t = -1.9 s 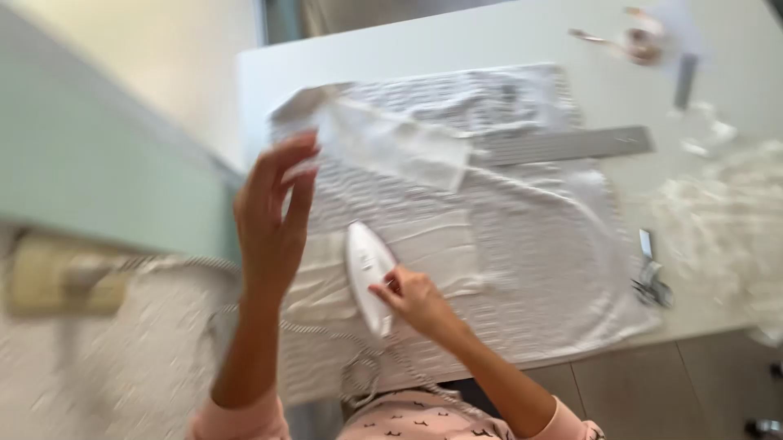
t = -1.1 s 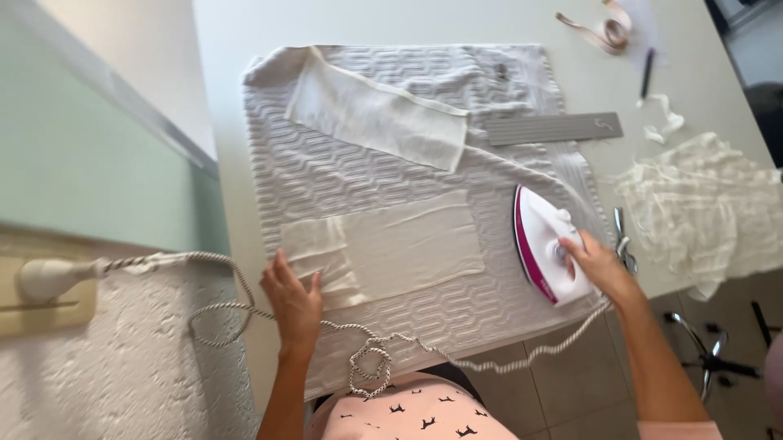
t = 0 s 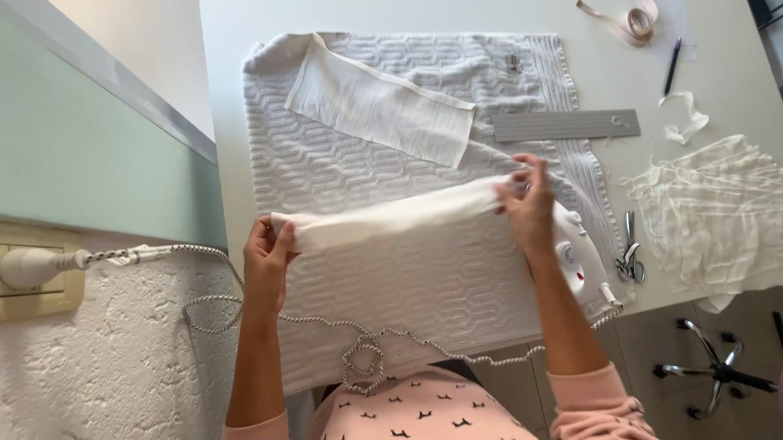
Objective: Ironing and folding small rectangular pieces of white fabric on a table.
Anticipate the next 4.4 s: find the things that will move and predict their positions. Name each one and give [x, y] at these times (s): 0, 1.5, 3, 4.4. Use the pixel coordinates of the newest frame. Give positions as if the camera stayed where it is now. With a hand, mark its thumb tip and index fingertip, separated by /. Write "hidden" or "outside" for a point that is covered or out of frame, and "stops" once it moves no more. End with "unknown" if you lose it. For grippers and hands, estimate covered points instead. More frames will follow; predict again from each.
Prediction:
white and magenta iron: [575, 254] [408, 270] [336, 292] [460, 228]
rectangular white fabric piece: [398, 214] [404, 243] [410, 245] [410, 245]
left hand: [287, 223]/[287, 221] [320, 222]/[310, 211] [258, 280]/[254, 263] [417, 232]/[416, 202]
right hand: [496, 185]/[518, 155] [402, 265]/[420, 280] [331, 294]/[348, 290] [452, 217]/[463, 236]

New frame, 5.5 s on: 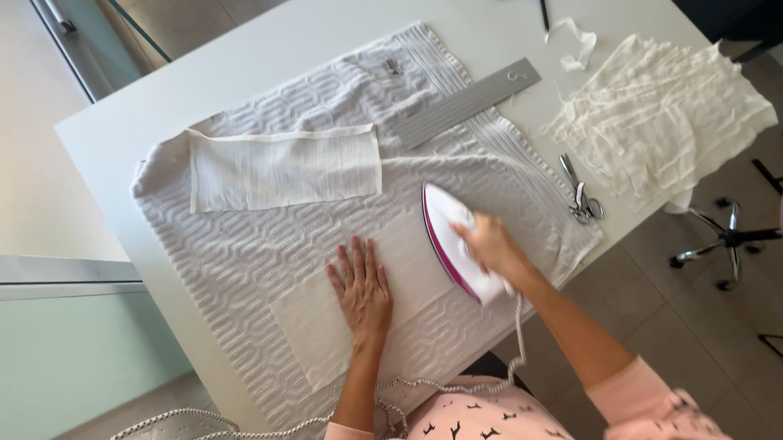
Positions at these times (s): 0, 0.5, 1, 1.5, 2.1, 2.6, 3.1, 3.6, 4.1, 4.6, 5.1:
white and magenta iron: [461, 242] [375, 286] [406, 306] [545, 239] [546, 228] [546, 228] [546, 228] [546, 228] [546, 228] [538, 295] [532, 311]
left hand: [382, 268]/[369, 240] [247, 343]/[207, 323] [341, 304]/[310, 282] [358, 335]/[326, 313] [391, 273]/[394, 254] [463, 275]/[464, 262] [465, 276]/[473, 265] [475, 264]/[475, 270] [463, 268]/[468, 272] [457, 265]/[462, 269] [458, 261]/[458, 268]
right hand: [457, 228]/[469, 242] [368, 277]/[386, 272] [396, 296]/[413, 280] [539, 228]/[552, 225] [479, 275]/[488, 259] [467, 287]/[480, 271] [460, 284]/[474, 273] [468, 280]/[471, 276] [523, 234]/[545, 214] [522, 313]/[536, 321] [521, 331]/[539, 341]

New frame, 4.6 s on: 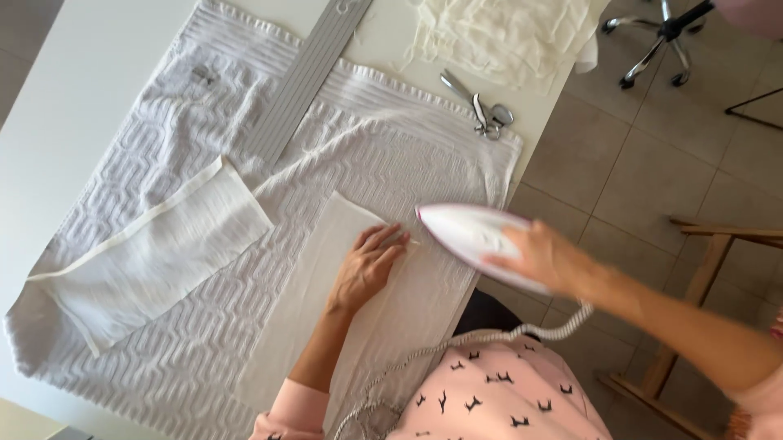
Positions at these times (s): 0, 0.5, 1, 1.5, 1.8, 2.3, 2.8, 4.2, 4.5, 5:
white and magenta iron: [487, 244] [488, 263] [476, 264] [470, 263] [463, 259] [448, 247] [429, 236] [434, 244] [454, 254] [486, 271]
left hand: [397, 249]/[404, 250] [394, 247]/[400, 252] [393, 244]/[400, 251] [378, 223]/[381, 225] [380, 230]/[384, 229] [348, 206]/[353, 205] [335, 202]/[341, 201] [352, 229]/[331, 199] [354, 227]/[332, 197] [356, 226]/[341, 196]
right hand: [483, 263]/[505, 255] [491, 280]/[515, 276] [481, 279]/[503, 276] [475, 277]/[497, 275] [468, 272]/[491, 272] [451, 257]/[477, 256] [431, 243]/[453, 244] [430, 254]/[458, 250] [455, 265]/[480, 261] [491, 284]/[516, 280]

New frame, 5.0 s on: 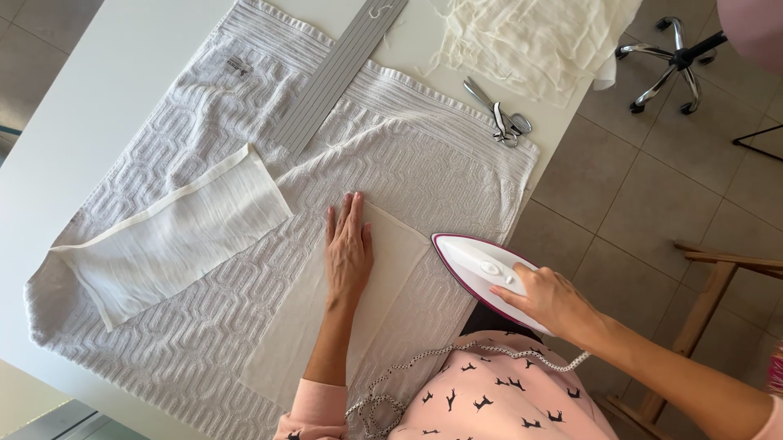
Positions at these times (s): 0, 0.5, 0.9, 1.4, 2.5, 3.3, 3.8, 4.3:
white and magenta iron: [492, 277] [449, 247] [407, 219] [399, 217] [481, 200] [434, 223] [423, 213] [465, 203]
rectangular white fabric piece: [336, 306] [336, 306] [336, 306] [336, 306] [343, 307] [354, 300] stops
left hand: [368, 225]/[356, 194] [367, 226]/[359, 194] [340, 231]/[305, 202] [341, 235]/[311, 207] [358, 210]/[357, 204] [323, 306]/[295, 290] [352, 405]/[301, 425] [354, 414]/[333, 415]
right hand: [496, 290]/[520, 289] [444, 256]/[472, 255] [399, 222]/[427, 223] [388, 219]/[417, 214] [421, 245]/[421, 240] [421, 218]/[445, 221] [412, 198]/[438, 205] [453, 184]/[478, 194]

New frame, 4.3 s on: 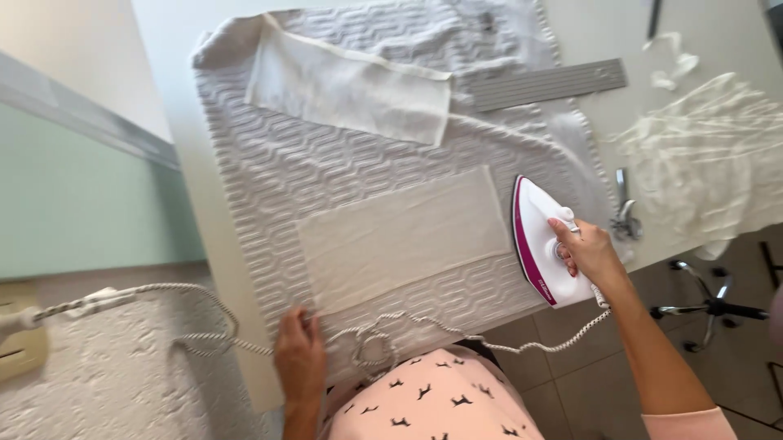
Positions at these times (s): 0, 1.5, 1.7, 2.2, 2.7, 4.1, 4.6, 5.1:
white and magenta iron: [551, 242] [446, 223] [446, 223] [446, 223] [446, 223] [333, 378] [332, 379] [347, 346]
rectangular white fabric piece: [404, 241] [336, 251] [332, 251] [336, 247] [356, 251] [356, 256] [358, 258] [362, 254]
left hand: [317, 323]/[302, 309] [283, 322]/[270, 327] [283, 323]/[272, 324] [286, 321]/[283, 317] [297, 316]/[294, 316] [271, 322]/[287, 312] [274, 308]/[285, 304] [290, 404]/[297, 399]
right hand: [553, 223]/[560, 246] [271, 329]/[264, 323] [268, 325]/[269, 319] [269, 317]/[269, 314] [284, 251]/[284, 258] [341, 377]/[366, 379] [340, 370]/[357, 369] [348, 357]/[377, 341]

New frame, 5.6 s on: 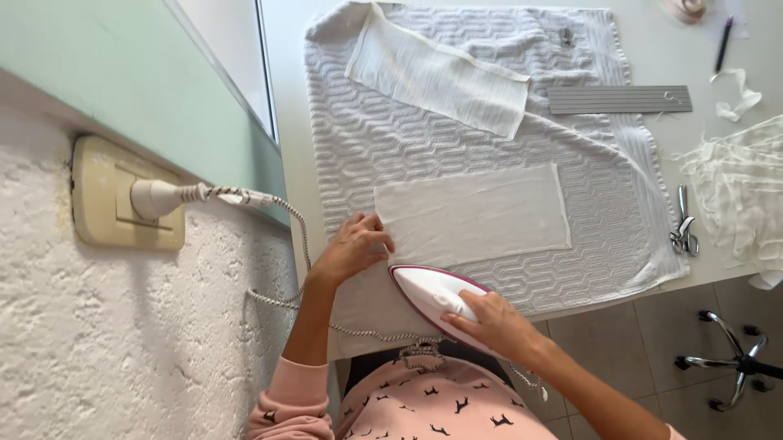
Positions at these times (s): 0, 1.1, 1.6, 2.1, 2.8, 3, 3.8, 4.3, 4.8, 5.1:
white and magenta iron: [448, 306] [448, 286] [452, 282] [456, 279] [448, 268] [446, 271] [424, 293] [423, 283] [423, 271] [424, 264]
left hand: [386, 260]/[390, 252] [368, 187]/[378, 175] [385, 192]/[378, 189] [377, 191]/[382, 193] [378, 224]/[387, 214] [377, 241]/[387, 228] [382, 242]/[384, 229] [374, 227]/[385, 217] [382, 224]/[382, 213] [382, 221]/[384, 210]
right hand: [443, 317]/[464, 316] [434, 308]/[456, 312] [433, 307]/[454, 309] [433, 305]/[454, 308] [422, 293]/[442, 302] [423, 298]/[445, 305] [410, 315]/[422, 326] [404, 303]/[413, 314] [400, 298]/[409, 311] [399, 293]/[405, 307]

